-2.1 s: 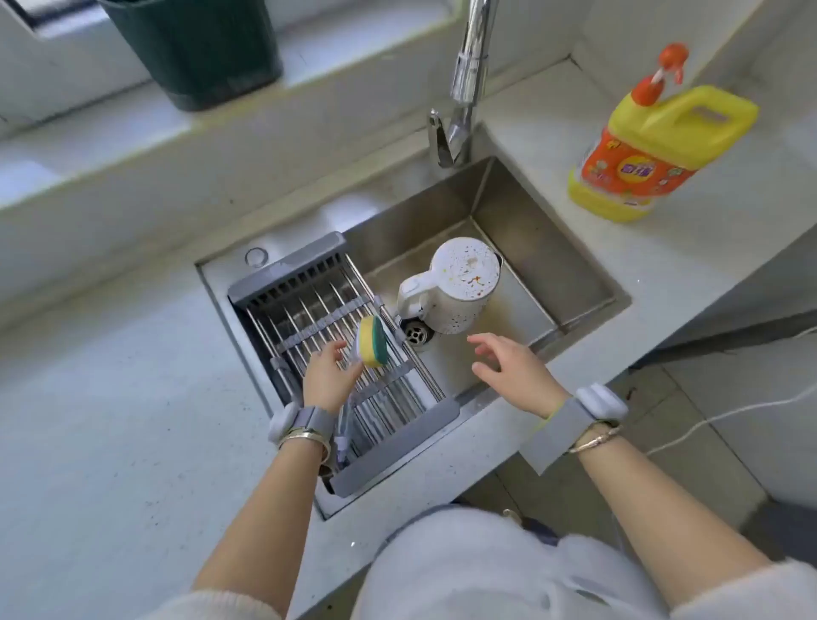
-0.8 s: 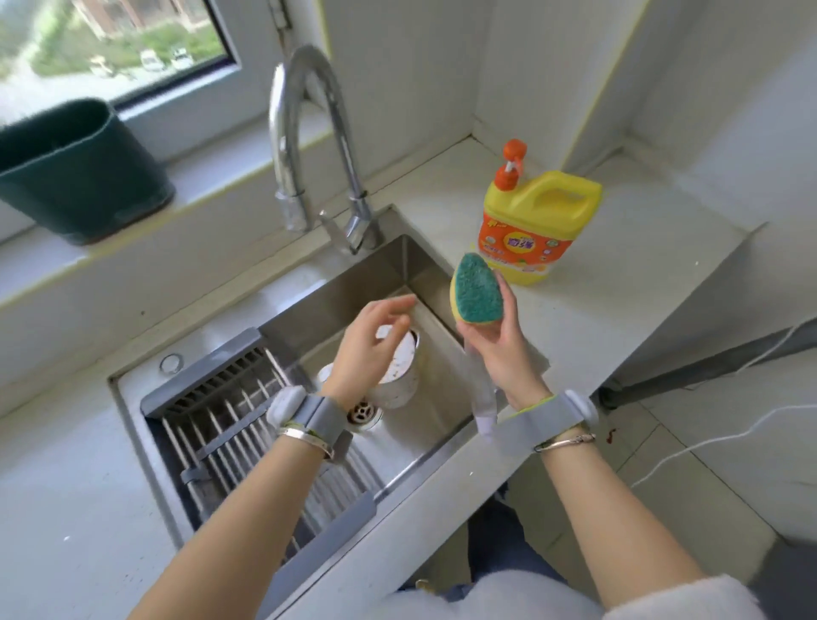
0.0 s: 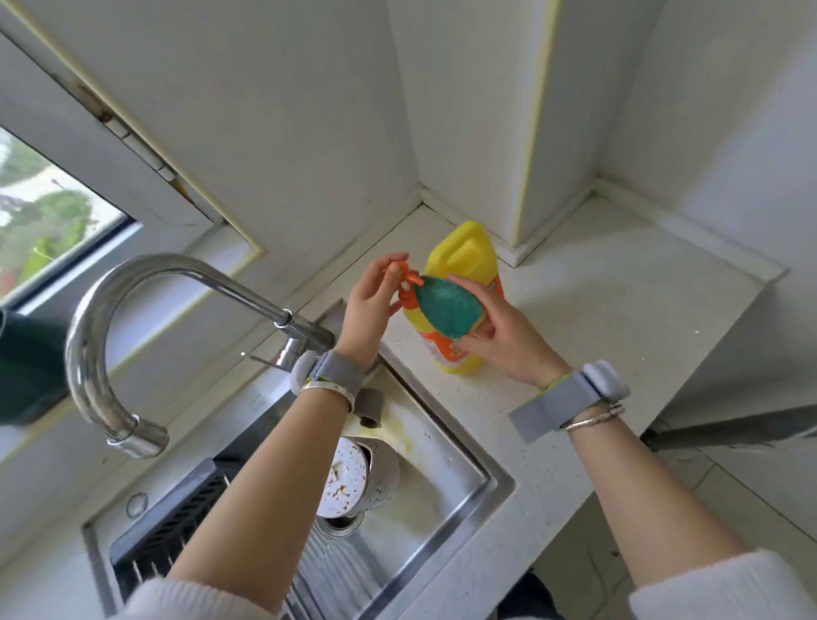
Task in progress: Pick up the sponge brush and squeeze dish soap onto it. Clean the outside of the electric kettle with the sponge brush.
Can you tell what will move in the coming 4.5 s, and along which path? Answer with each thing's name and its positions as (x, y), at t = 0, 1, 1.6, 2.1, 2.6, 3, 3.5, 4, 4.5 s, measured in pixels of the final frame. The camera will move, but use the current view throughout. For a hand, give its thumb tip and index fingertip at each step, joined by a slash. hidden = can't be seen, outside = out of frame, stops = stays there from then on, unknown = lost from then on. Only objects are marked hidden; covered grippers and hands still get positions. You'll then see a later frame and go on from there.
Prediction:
sponge brush with handle: (449, 308) (443, 313) (344, 439) (314, 481) (310, 507) (320, 510) (341, 501) (293, 515) (348, 459)
white electric kettle: (360, 478) (360, 478) (360, 478) (349, 477) (355, 467) (357, 466) (363, 464) (368, 457) (372, 458)
round white kettle lid: (342, 477) (342, 477) (342, 477) (342, 477) (342, 477) (342, 477) (342, 477) (342, 477) (349, 455)
left hand: (397, 265)/(410, 259) (396, 261)/(404, 252) (278, 502)/(274, 478) (289, 521)/(281, 489) (285, 512)/(285, 492) (287, 512)/(286, 491) (300, 509)/(295, 488) (297, 526)/(289, 495) (320, 512)/(318, 495)
right hand: (450, 337)/(446, 278) (441, 345)/(442, 282) (346, 468)/(342, 420) (314, 503)/(302, 453) (336, 538)/(304, 515) (348, 527)/(311, 505) (364, 527)/(323, 502) (321, 535)/(290, 520) (354, 467)/(340, 438)

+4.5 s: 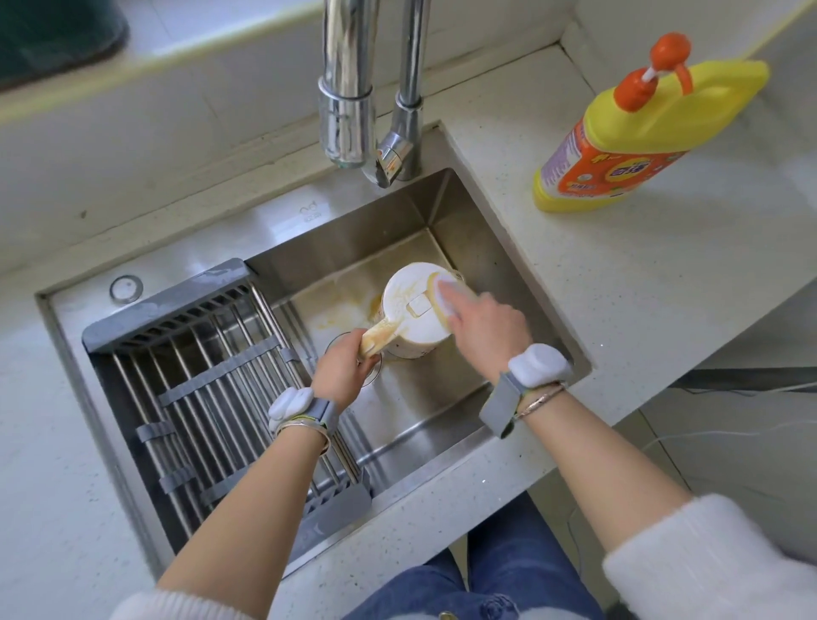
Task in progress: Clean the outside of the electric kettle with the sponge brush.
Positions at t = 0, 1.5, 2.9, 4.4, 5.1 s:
sponge brush with handle: (446, 299) (410, 377) (419, 386) (445, 323) (377, 331)
white electric kettle: (414, 318) (378, 309) (372, 317) (350, 318) (354, 351)
round white kettle lid: (419, 302) (378, 255) (372, 246) (328, 248) (363, 281)
left hand: (377, 351)/(371, 336) (379, 290)/(384, 278) (301, 254)/(344, 280) (266, 259)/(292, 250) (349, 302)/(332, 289)
right hand: (452, 309)/(440, 274) (469, 391)/(421, 378) (468, 398)/(422, 382) (482, 336)/(447, 308) (400, 353)/(385, 318)

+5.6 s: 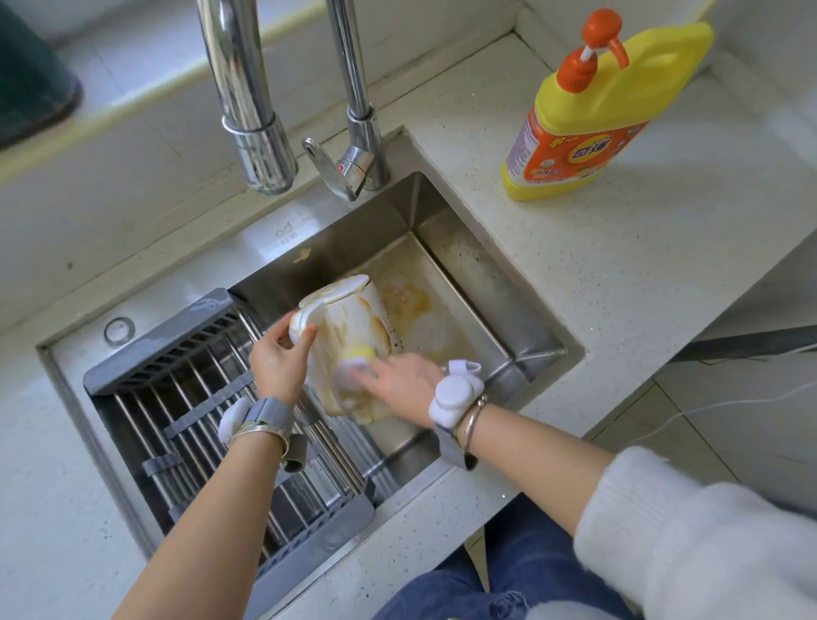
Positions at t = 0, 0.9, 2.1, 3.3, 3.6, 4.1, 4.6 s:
sponge brush with handle: (356, 369) (425, 298) (458, 287) (423, 312) (430, 313) (388, 315) (435, 318)
white electric kettle: (354, 343) (372, 334) (381, 313) (368, 321) (368, 324) (367, 335) (380, 343)
round white kettle lid: (336, 291) (349, 275) (362, 293) (317, 322) (321, 329) (337, 345) (349, 362)
left hand: (317, 321)/(302, 313) (345, 335)/(338, 327) (388, 319)/(351, 253) (356, 328)/(297, 283) (358, 340)/(300, 289) (368, 371)/(331, 300) (382, 389)/(342, 317)
right hand: (387, 383)/(350, 362) (449, 328)/(438, 283) (477, 328)/(481, 290) (432, 323)/(433, 300) (437, 318)/(437, 295) (417, 327)/(405, 304) (445, 324)/(437, 304)

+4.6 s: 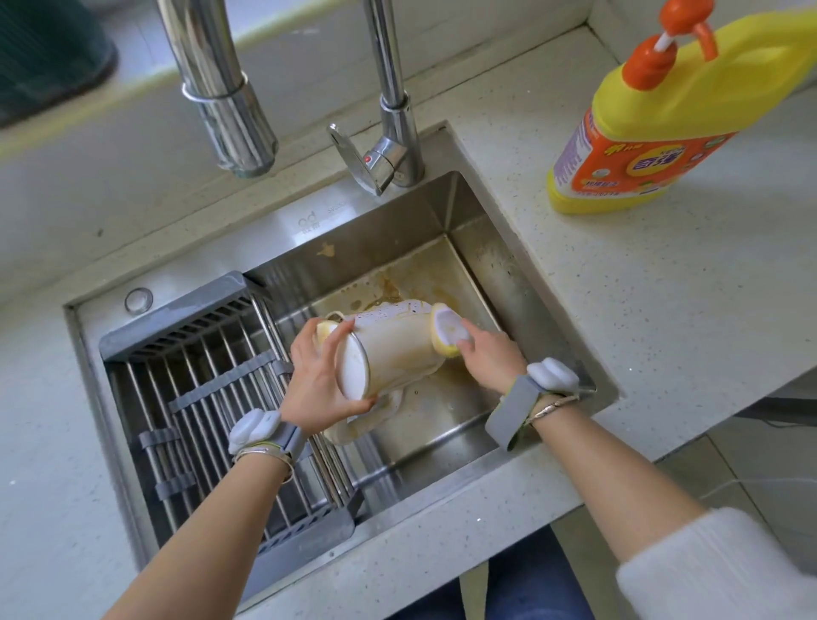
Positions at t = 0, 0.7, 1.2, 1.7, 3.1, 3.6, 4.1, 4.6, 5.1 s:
sponge brush with handle: (451, 330) (439, 312) (446, 296) (396, 291) (456, 309) (421, 312) (463, 326) (441, 327) (447, 317)
white electric kettle: (386, 349) (406, 341) (408, 305) (386, 305) (399, 316) (401, 322) (421, 335) (402, 343) (396, 334)
round white kettle lid: (350, 364) (379, 329) (375, 304) (356, 312) (349, 318) (367, 310) (386, 317) (359, 334) (346, 320)
left hand: (380, 399)/(350, 316) (402, 364)/(374, 274) (389, 352)/(402, 270) (382, 341)/(359, 275) (401, 331)/(358, 267) (407, 332)/(359, 261) (427, 350)/(386, 265) (396, 366)/(361, 296) (385, 325)/(337, 287)
right hand: (460, 337)/(456, 314) (462, 321)/(456, 301) (469, 329)/(468, 304) (430, 318)/(428, 288) (470, 325)/(466, 299) (459, 333)/(447, 304) (483, 344)/(472, 317) (464, 331)/(449, 313) (457, 343)/(461, 314)

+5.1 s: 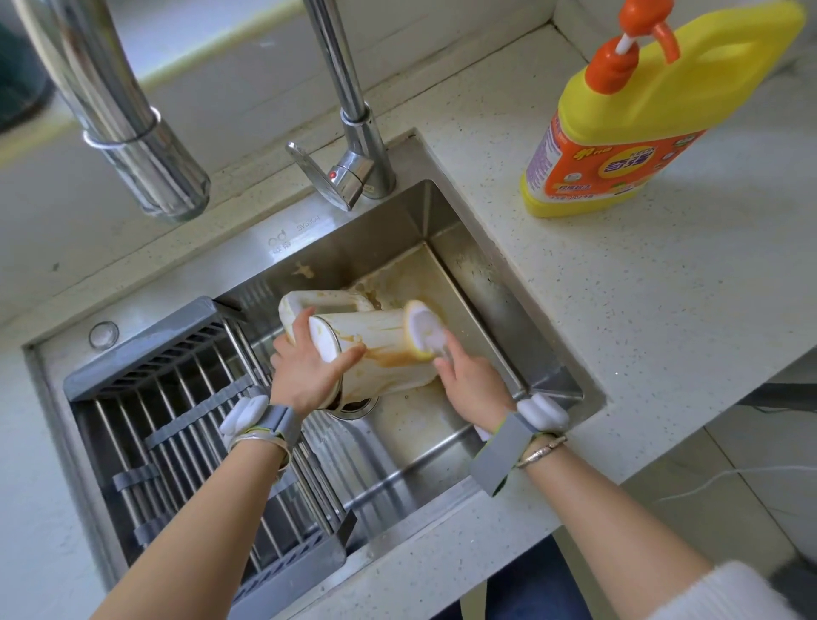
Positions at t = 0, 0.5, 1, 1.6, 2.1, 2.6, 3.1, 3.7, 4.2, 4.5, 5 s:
sponge brush with handle: (428, 331) (437, 333) (426, 338) (384, 360) (439, 363) (389, 354) (426, 328) (398, 324) (369, 312) (377, 311) (396, 303)
white electric kettle: (377, 353) (385, 357) (371, 354) (380, 384) (392, 382) (384, 378) (373, 372) (368, 369) (375, 364) (375, 363) (382, 359)
round white kettle lid: (323, 343) (335, 349) (310, 351) (334, 391) (330, 387) (329, 389) (321, 401) (329, 404) (324, 390) (329, 390) (344, 384)
left hand: (364, 346)/(313, 308) (375, 355)/(324, 311) (333, 326)/(293, 318) (335, 335)/(346, 307) (363, 323)/(370, 293) (341, 315)/(332, 287) (323, 326)/(311, 295) (324, 323)/(312, 294) (328, 312)/(324, 282) (337, 309)/(332, 280) (338, 304)/(332, 272)
right hand: (439, 358)/(443, 326) (452, 349)/(449, 324) (434, 368)/(441, 329) (422, 370)/(408, 344) (456, 360)/(442, 346) (422, 359)/(410, 335) (443, 336)/(437, 319) (414, 329)/(407, 322) (442, 347)/(383, 325) (441, 354)/(388, 324) (424, 326)/(418, 289)

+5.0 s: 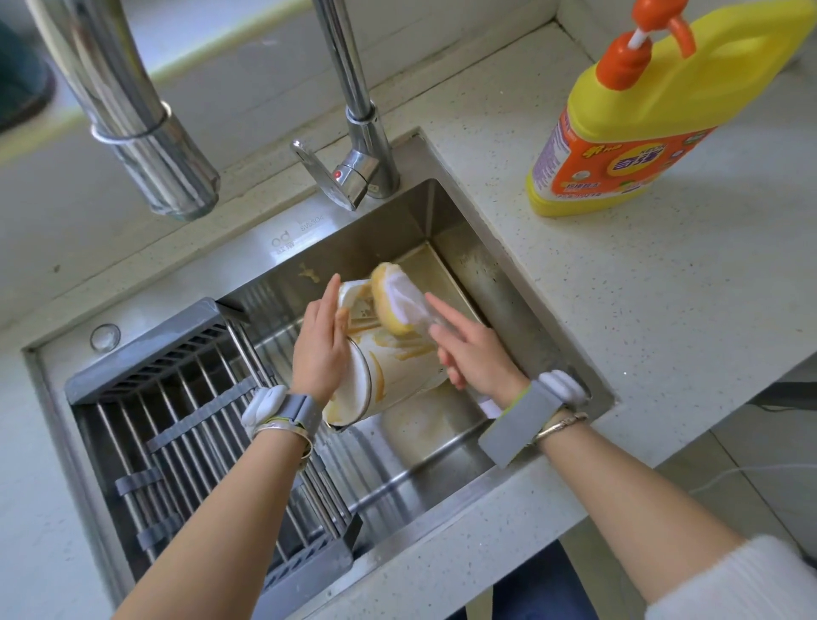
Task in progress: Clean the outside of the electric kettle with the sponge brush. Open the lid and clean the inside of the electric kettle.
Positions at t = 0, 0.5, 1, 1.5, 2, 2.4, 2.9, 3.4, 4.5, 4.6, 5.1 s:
sponge brush with handle: (402, 303) (407, 306) (445, 338) (458, 330) (486, 324) (494, 317) (504, 298) (369, 289) (355, 326) (365, 317) (426, 290)
white electric kettle: (388, 360) (397, 364) (405, 370) (409, 361) (437, 343) (439, 364) stops
round white kettle lid: (350, 386) (349, 389) (334, 399) (338, 384) (416, 327) (424, 326) (415, 323) (347, 298) (327, 288) (328, 289) (349, 278)
left hand: (343, 305)/(337, 272) (344, 309)/(337, 276) (352, 317)/(351, 292) (354, 301)/(345, 275) (413, 341)/(403, 320) (420, 326)/(429, 278) (419, 316)/(404, 314) (338, 287)/(350, 294) (302, 289)/(334, 297) (302, 287)/(333, 293) (320, 252)/(344, 265)
right hand: (431, 326)/(424, 289) (424, 323)/(420, 293) (460, 332)/(451, 324) (469, 348)/(469, 332) (494, 362)/(502, 343) (504, 360)/(511, 339) (519, 348)/(527, 322) (401, 348)/(399, 307) (378, 380)/(390, 332) (390, 358)/(402, 315) (450, 321)/(458, 289)

